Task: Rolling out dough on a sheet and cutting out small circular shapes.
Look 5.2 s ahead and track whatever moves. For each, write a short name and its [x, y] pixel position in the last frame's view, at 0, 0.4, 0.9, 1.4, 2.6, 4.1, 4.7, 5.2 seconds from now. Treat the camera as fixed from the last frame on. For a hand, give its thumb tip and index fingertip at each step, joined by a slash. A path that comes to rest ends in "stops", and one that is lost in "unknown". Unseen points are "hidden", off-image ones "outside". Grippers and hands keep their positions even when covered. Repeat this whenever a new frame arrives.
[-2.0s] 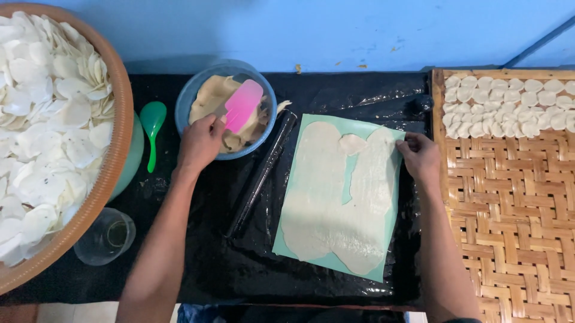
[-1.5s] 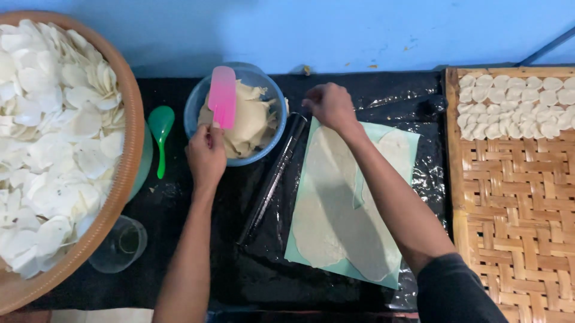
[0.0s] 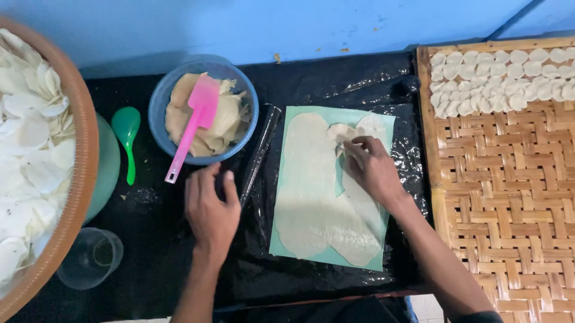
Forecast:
black rolling pin: [255, 169] [263, 169] [306, 152] [336, 144] [330, 157] [334, 134] [333, 130] [331, 153]
left hand: [229, 176]/[217, 165] [261, 197]/[243, 178] [295, 183]/[284, 157] [301, 152]/[315, 133] [297, 166]/[308, 149] [321, 139]/[321, 122] [327, 130]/[316, 100] [311, 175]/[311, 147]
right hand: [350, 159]/[345, 144] [349, 153]/[355, 141] [357, 152]/[354, 137] [415, 135]/[415, 129] [372, 167]/[386, 140] [368, 143]/[381, 116] [364, 137]/[380, 107] [365, 184]/[375, 155]

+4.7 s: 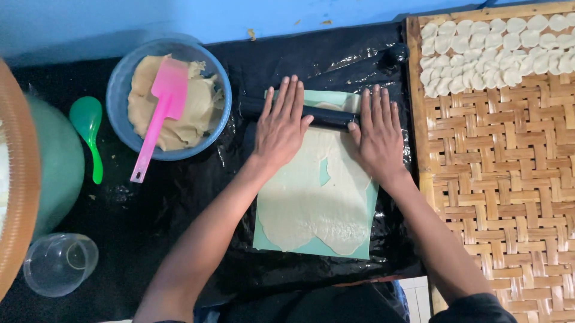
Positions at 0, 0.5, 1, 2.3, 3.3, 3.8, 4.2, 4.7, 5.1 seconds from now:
black rolling pin: [318, 116] [316, 142] [320, 105] [320, 98] [325, 123] [323, 150] [325, 134] [322, 151] [324, 170]
left hand: [311, 116]/[298, 83] [297, 165]/[295, 136] [315, 93]/[302, 62] [308, 108]/[306, 83] [325, 152]/[305, 103] [315, 184]/[298, 146] [311, 118]/[305, 91] [309, 160]/[297, 124] [292, 198]/[299, 167]
right hand: [352, 123]/[368, 89] [353, 174]/[363, 142] [356, 93]/[373, 63] [365, 68]/[385, 45] [359, 118]/[383, 89] [357, 183]/[367, 151] [359, 123]/[377, 93] [359, 162]/[380, 130] [368, 203]/[379, 173]

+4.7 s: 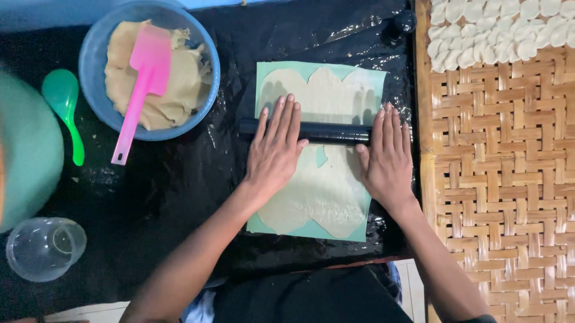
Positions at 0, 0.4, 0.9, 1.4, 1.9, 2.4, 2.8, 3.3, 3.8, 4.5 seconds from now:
black rolling pin: [321, 133] [322, 153] [325, 131] [322, 157] [320, 192] [322, 145] [318, 172] [318, 202] [320, 170] [318, 172]
left hand: [307, 143]/[295, 104] [289, 182]/[296, 150] [306, 107]/[293, 73] [306, 167]/[292, 129] [295, 227]/[292, 200] [312, 124]/[296, 90] [308, 177]/[294, 141] [301, 237]/[294, 206] [316, 168]/[299, 131] [311, 177]/[295, 141]
right hand: [359, 145]/[383, 111] [366, 188]/[380, 157] [365, 97]/[381, 70] [357, 160]/[381, 128] [357, 227]/[373, 199] [360, 131]/[379, 100] [355, 183]/[375, 154] [364, 235]/[371, 210] [360, 170]/[374, 137] [351, 169]/[372, 135]

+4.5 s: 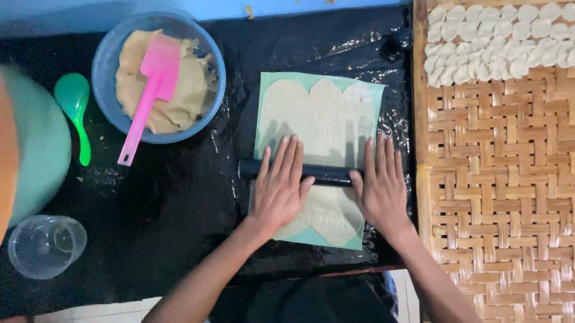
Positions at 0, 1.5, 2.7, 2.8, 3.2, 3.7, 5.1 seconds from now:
black rolling pin: [319, 174] [235, 132] [221, 116] stops
green sheet with flattened dough: [315, 159] [322, 159] [336, 178] stops
small black round cutter: [402, 39] hidden [298, 125] [281, 126] [273, 124] [276, 126] [295, 118]
left hand: [313, 178]/[298, 143] [243, 146]/[223, 134] [270, 105]/[273, 98] [269, 106]/[272, 98] [271, 106]/[274, 101] [272, 108]/[272, 107] [272, 104]/[271, 104]
right hand: [352, 171]/[373, 139] [401, 89]/[408, 82] [307, 132]/[324, 101] [293, 137]/[302, 109] [284, 138]/[294, 115] [278, 137]/[296, 122] [296, 126]/[315, 112]

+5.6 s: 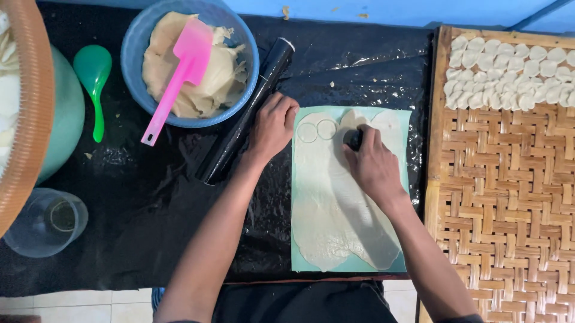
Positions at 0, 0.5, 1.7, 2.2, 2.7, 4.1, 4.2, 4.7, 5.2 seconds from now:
small black round cutter: [353, 138] [341, 128] [363, 132] [397, 130] [383, 129] [319, 155] [315, 152] [310, 150] [322, 143]
right hand: [344, 147]/[364, 130] [333, 133]/[356, 122] [355, 135]/[379, 128] [384, 132]/[406, 126] [373, 128]/[397, 128] [311, 158]/[332, 141] [304, 160]/[321, 139] [298, 157]/[318, 138] [310, 151]/[329, 141]

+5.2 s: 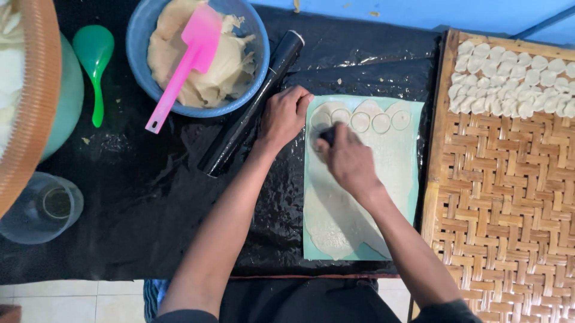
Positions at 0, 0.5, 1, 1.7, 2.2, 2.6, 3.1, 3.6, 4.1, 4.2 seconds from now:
small black round cutter: [328, 136] [339, 140] [337, 140] [365, 141] [350, 132] [350, 133] [381, 138] [369, 130] [401, 129] [402, 133]
left hand: [310, 96]/[306, 99] [311, 97]/[305, 100] [312, 97]/[306, 101] [302, 96]/[303, 89] [302, 101]/[305, 84] [302, 101]/[299, 84] [302, 97]/[295, 91] [299, 97]/[293, 92] stops
right hand: [316, 144]/[335, 135] [329, 150]/[347, 133] [328, 144]/[349, 135] [355, 148]/[374, 133] [341, 137]/[363, 131] [338, 138]/[360, 128] [373, 142]/[395, 131] [356, 131]/[381, 131] [382, 130]/[402, 126] [391, 132]/[415, 124]

